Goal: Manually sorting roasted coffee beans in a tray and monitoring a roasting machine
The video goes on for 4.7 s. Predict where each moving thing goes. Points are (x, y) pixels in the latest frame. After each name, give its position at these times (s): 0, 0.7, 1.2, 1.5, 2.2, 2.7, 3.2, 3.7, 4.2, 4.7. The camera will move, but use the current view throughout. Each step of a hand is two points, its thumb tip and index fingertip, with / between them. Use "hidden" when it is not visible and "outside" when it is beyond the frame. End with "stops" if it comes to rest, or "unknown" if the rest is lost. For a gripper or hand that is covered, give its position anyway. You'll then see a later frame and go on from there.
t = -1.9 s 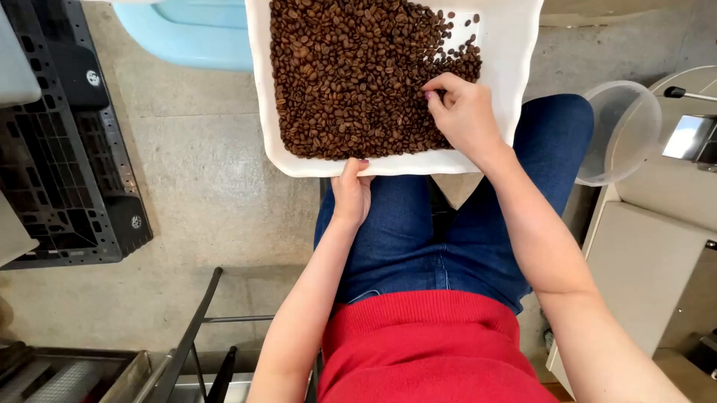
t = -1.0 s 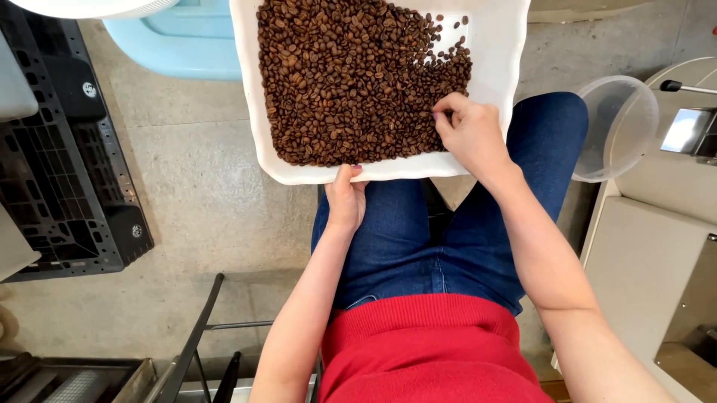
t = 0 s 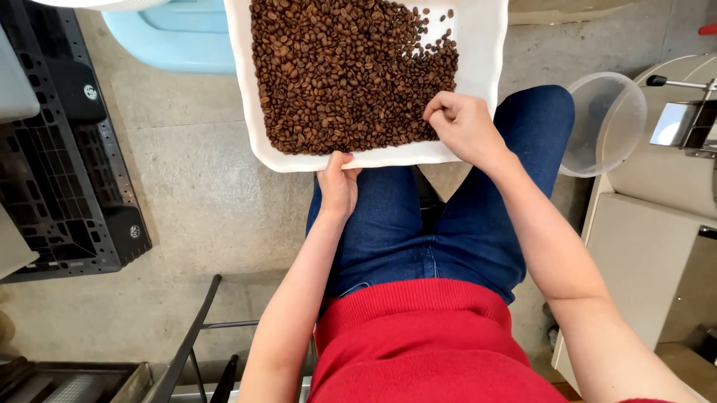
right hand: (441, 115)/(428, 122) (447, 133)/(442, 133) (450, 137)/(447, 135) (425, 126)/(428, 136) (361, 129)/(351, 126) (369, 118)/(361, 121) (366, 132)/(356, 131) (384, 123)/(373, 115) (376, 142)/(364, 139) (370, 139)/(362, 138)

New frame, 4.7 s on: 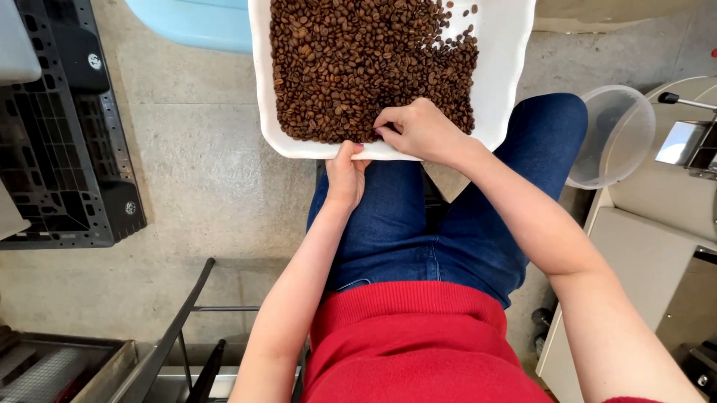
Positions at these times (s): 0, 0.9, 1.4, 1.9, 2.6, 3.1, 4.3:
left hand: (364, 142)/(352, 130) (364, 145)/(353, 133) (360, 152)/(354, 145) (361, 149)/(355, 136) (359, 150)/(346, 129) stops
right hand: (382, 129)/(374, 128) (388, 114)/(387, 115) outside outside (432, 1)/outside outside/(438, 3) (475, 18)/(461, 22)

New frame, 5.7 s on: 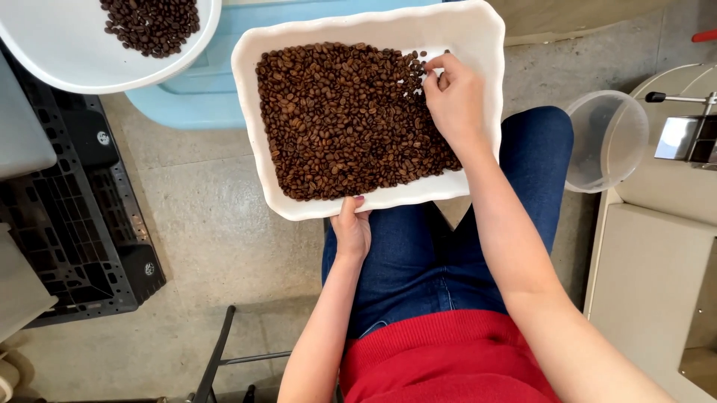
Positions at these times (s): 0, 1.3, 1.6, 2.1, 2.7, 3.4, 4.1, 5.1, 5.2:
right hand: (432, 74)/(425, 76) (427, 73)/(430, 70) (433, 69)/(434, 73) (377, 85)/(374, 75) (407, 82)/(396, 89) (371, 100)/(369, 100) (350, 74)/(338, 71) (322, 66)/(317, 59) (321, 66)/(319, 61)

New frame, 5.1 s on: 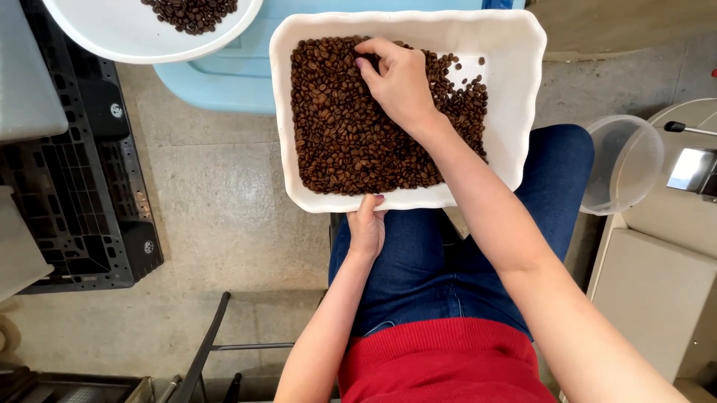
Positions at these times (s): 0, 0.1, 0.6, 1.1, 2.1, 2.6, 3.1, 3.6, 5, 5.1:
right hand: (359, 60)/(354, 53) (357, 60)/(355, 54) (383, 63)/(374, 64) (423, 82)/(414, 89) (401, 76)/(399, 80) (371, 85)/(369, 76) (403, 81)/(395, 92) (348, 102)/(343, 93) (411, 112)/(399, 126) (402, 122)/(389, 125)

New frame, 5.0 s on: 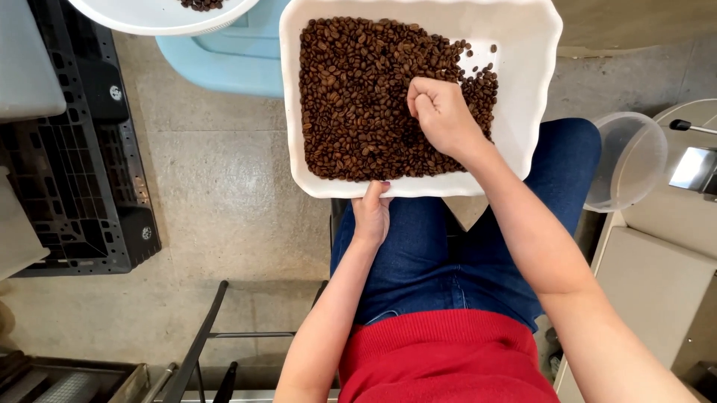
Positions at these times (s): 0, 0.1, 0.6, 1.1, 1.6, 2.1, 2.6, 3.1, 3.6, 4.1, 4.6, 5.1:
left hand: (390, 182)/(370, 162) (390, 182)/(370, 162) (386, 180)/(371, 165) (384, 181)/(375, 174) (384, 181)/(375, 171) (385, 177)/(373, 158) (384, 176)/(378, 160) (384, 176)/(378, 161) (384, 183)/(375, 184) (383, 173)/(373, 155) (386, 177)/(376, 162) (385, 183)/(371, 167)
right hand: (421, 98)/(408, 112) (411, 108)/(398, 110) (400, 117)/(392, 116) (416, 133)/(413, 135) (417, 132)/(413, 136) (369, 153)/(358, 149) (362, 148)/(354, 144) (361, 148)/(356, 145) (375, 139)/(375, 155) (341, 145)/(334, 142) (388, 156)/(379, 158) (452, 125)/(441, 125)

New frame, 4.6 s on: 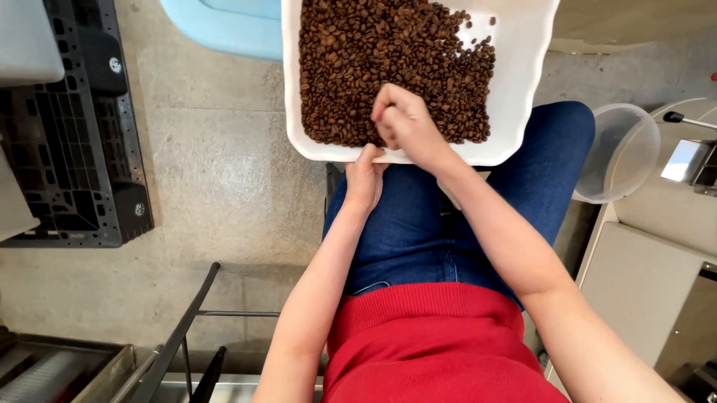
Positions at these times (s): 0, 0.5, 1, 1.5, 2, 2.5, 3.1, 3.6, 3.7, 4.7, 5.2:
right hand: (384, 114)/(375, 115) (448, 89)/(438, 88) (438, 89)/(436, 91) (437, 85)/(430, 98) (411, 83)/(409, 81) (438, 71)/(447, 79) (432, 110)/(418, 109) (416, 114)/(411, 111) (414, 115)/(412, 112) (406, 100)/(406, 100) (435, 91)/(438, 93)

